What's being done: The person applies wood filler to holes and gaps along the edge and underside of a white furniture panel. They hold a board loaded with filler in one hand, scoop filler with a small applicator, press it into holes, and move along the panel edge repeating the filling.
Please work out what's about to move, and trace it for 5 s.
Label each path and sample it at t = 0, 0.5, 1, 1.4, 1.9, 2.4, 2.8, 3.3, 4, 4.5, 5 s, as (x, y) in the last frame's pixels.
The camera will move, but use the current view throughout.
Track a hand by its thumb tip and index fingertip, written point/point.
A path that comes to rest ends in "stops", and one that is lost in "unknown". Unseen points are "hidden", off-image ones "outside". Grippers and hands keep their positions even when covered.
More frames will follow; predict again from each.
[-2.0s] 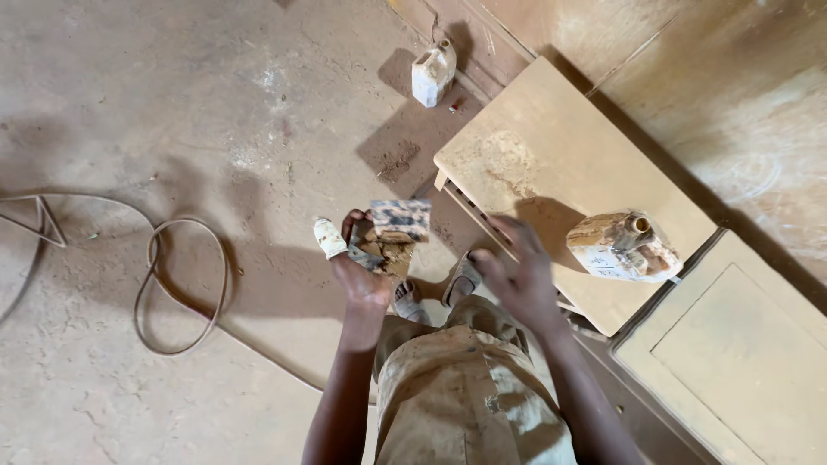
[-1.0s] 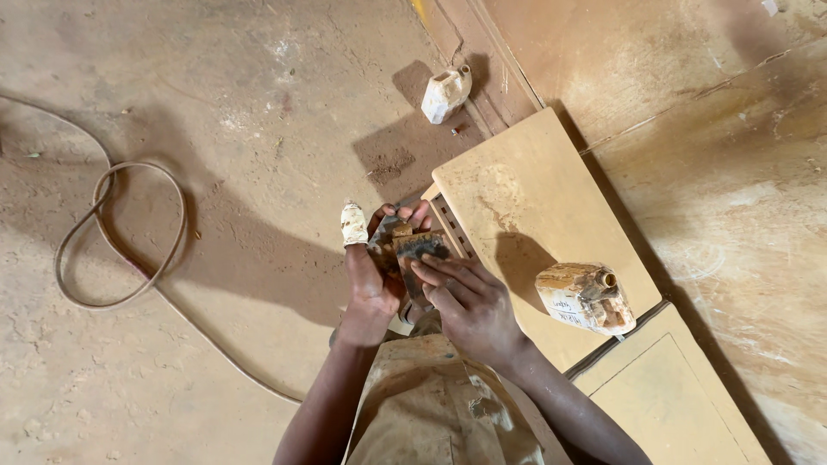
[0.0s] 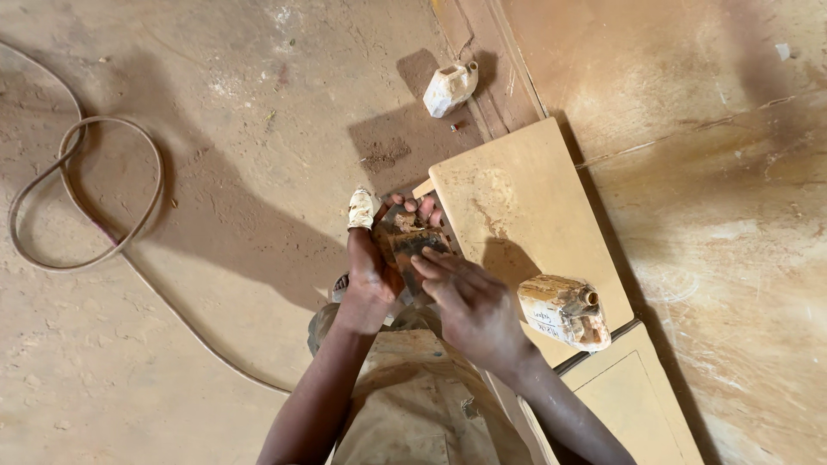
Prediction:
flat metal plate loaded with brown filler: (403, 229) (385, 233) (369, 228) (365, 231) (362, 231) (370, 213) (328, 220) (351, 219) (398, 202) (416, 214) (402, 229)
small square metal filler scraper: (421, 256) (414, 268) (392, 256) (402, 278) (436, 256) (401, 270) (436, 212) (373, 224) (406, 248) (430, 267) (444, 289)
left hand: (368, 203)/(401, 200) (330, 194)/(369, 196) (315, 197)/(361, 195) (307, 196)/(346, 188) (306, 174)/(335, 176) (307, 166)/(357, 163) (254, 174)/(307, 177) (318, 182)/(361, 180) (355, 182)/(382, 179) (360, 189)/(390, 189) (338, 197)/(371, 193)
right hand: (444, 276)/(429, 273) (432, 309)/(437, 314) (408, 292)/(418, 301) (427, 317)/(433, 329) (460, 273)/(463, 289) (400, 278)/(407, 240) (442, 255)/(458, 231) (411, 260)/(381, 243) (439, 260)/(419, 250) (465, 279)/(439, 269) (473, 291)/(458, 285)

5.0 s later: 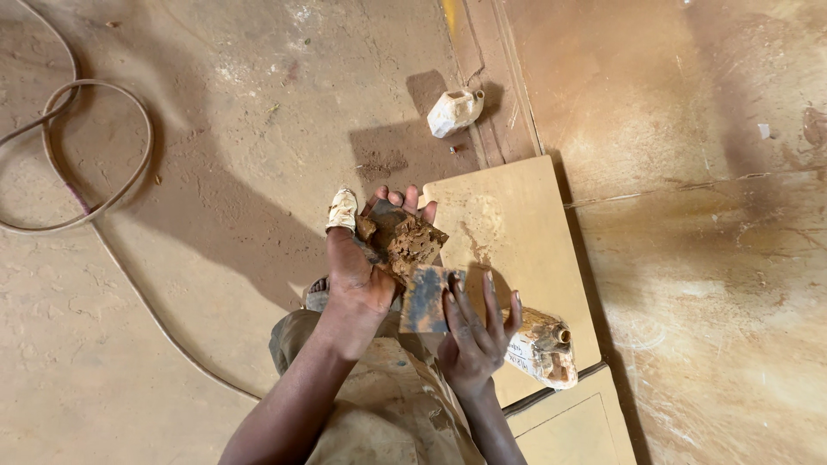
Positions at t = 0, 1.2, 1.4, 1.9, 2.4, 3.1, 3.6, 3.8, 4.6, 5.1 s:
flat metal plate loaded with brown filler: (402, 236) (418, 274) (416, 260) (412, 246) (407, 237) (403, 238) (407, 232) (403, 233) (367, 229) (347, 215)
small square metal filler scraper: (432, 300) (415, 246) (422, 266) (442, 270) (444, 281) (426, 268) (463, 237) (474, 215) (406, 274) (432, 271)
left hand: (346, 197)/(379, 198) (388, 208)/(439, 217) (389, 216)/(438, 210) (349, 201)/(406, 203) (343, 175)/(408, 187) (343, 185)/(404, 191) (341, 183)/(405, 179) (338, 184)/(395, 180) (296, 182)/(349, 169) (245, 153)/(341, 143)
right hand: (458, 305)/(445, 297) (457, 275)/(425, 248) (475, 282)/(440, 263) (446, 315)/(429, 287) (482, 320)/(453, 295) (433, 297)/(418, 277) (485, 259)/(488, 220) (496, 246)/(493, 215) (413, 310)/(407, 268) (459, 291)/(446, 263)

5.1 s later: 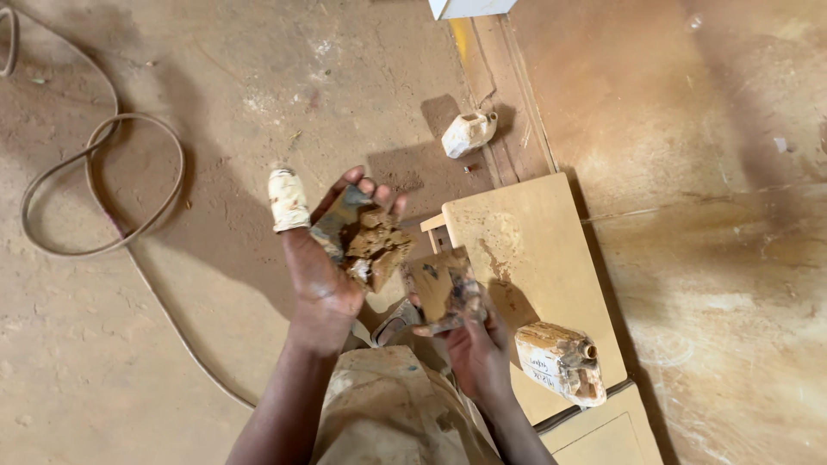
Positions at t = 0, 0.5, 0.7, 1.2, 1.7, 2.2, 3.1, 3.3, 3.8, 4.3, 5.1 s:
flat metal plate loaded with brown filler: (362, 239) (334, 206) (328, 168) (342, 3) outside outside outside outside outside outside outside
small square metal filler scraper: (442, 289) (370, 216) (366, 194) (407, 18) outside outside outside outside outside outside outside
left hand: (274, 187)/(357, 176) (269, 173)/(324, 158) (264, 136)/(305, 124) outside outside outside outside outside outside outside outside
right hand: (467, 309)/(455, 282) (391, 220)/(382, 186) (386, 219)/(374, 184) (420, 51)/(419, 1) outside outside outside outside outside outside outside

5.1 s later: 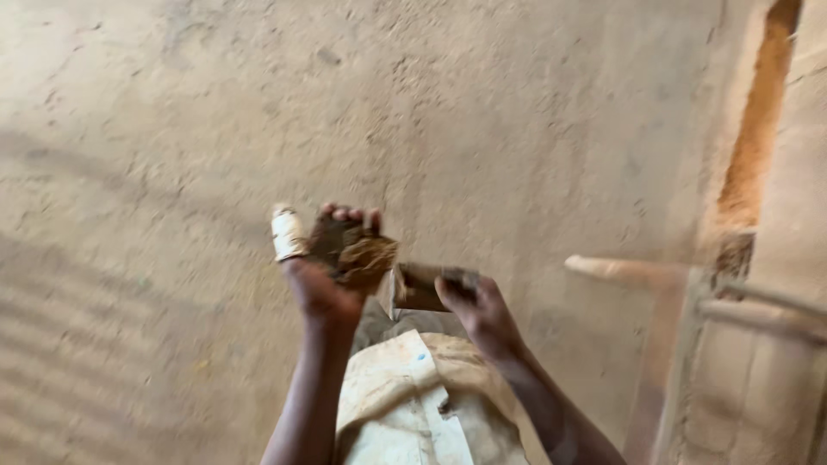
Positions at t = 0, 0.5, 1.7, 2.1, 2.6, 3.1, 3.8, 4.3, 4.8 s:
flat metal plate loaded with brown filler: (351, 253) outside hidden outside outside outside outside outside outside
small square metal filler scraper: (426, 287) outside outside outside outside outside outside outside outside
left hand: (301, 229)/(332, 212) outside outside outside outside outside outside outside outside
right hand: (434, 290)/(420, 285) outside outside outside outside outside outside outside outside

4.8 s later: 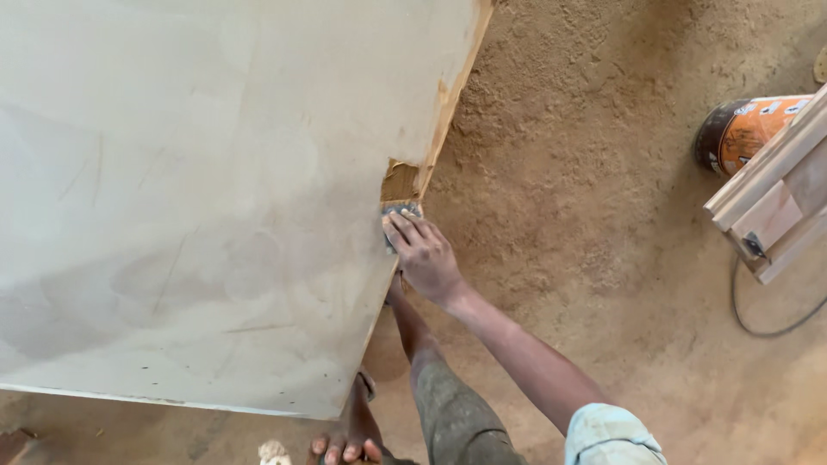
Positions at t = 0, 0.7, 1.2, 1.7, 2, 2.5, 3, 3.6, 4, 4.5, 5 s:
small square metal filler scraper: (401, 220) (410, 162) (413, 203) (422, 204) (410, 246) (392, 279) (396, 293) (400, 263) (379, 313) (373, 337) (376, 316)
left hand: (309, 437)/(310, 453) (341, 441)/(349, 426) outside/(336, 435) outside/(315, 449) outside/(310, 450) outside/(310, 457) outside/(313, 461) outside outside outside outside
right hand: (407, 243)/(388, 220) (422, 175)/(398, 156) (418, 203)/(404, 201) (417, 205)/(411, 190) (415, 241)/(405, 222) (402, 274)/(390, 262) (400, 299)/(393, 275) (416, 271)/(387, 251) (388, 316)/(374, 295) (380, 342)/(366, 319) (376, 313)/(362, 293)

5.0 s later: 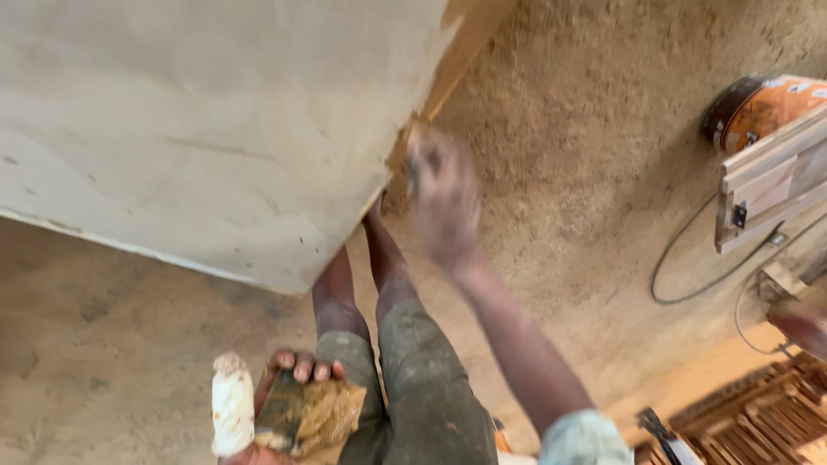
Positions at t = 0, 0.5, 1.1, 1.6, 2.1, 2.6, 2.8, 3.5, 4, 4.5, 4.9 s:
flat metal plate loaded with brown filler: (310, 412) (345, 423) (319, 440) (256, 464) outside outside outside outside outside outside outside
small square metal filler scraper: (415, 158) (386, 181) (379, 182) (338, 262) (328, 277) (335, 256) (337, 219) (309, 298) (298, 298) (333, 319) (308, 254)
left hand: (232, 378)/(288, 359) (268, 394)/(321, 375) (247, 426)/(300, 395) (184, 442)/(239, 419) (212, 449)/(262, 424) (212, 454)/(261, 425) (227, 451)/(275, 426) (239, 447)/(287, 422) outside/(276, 444) outside/(221, 452) outside
right hand: (414, 156)/(408, 123) (383, 204)/(381, 168) (379, 180)/(371, 166) (351, 272)/(339, 237) (342, 277)/(322, 253) (337, 260)/(335, 232) (345, 225)/(331, 196) (326, 297)/(302, 269) (305, 300)/(289, 280) (335, 324)/(318, 305) (317, 259)/(290, 240)

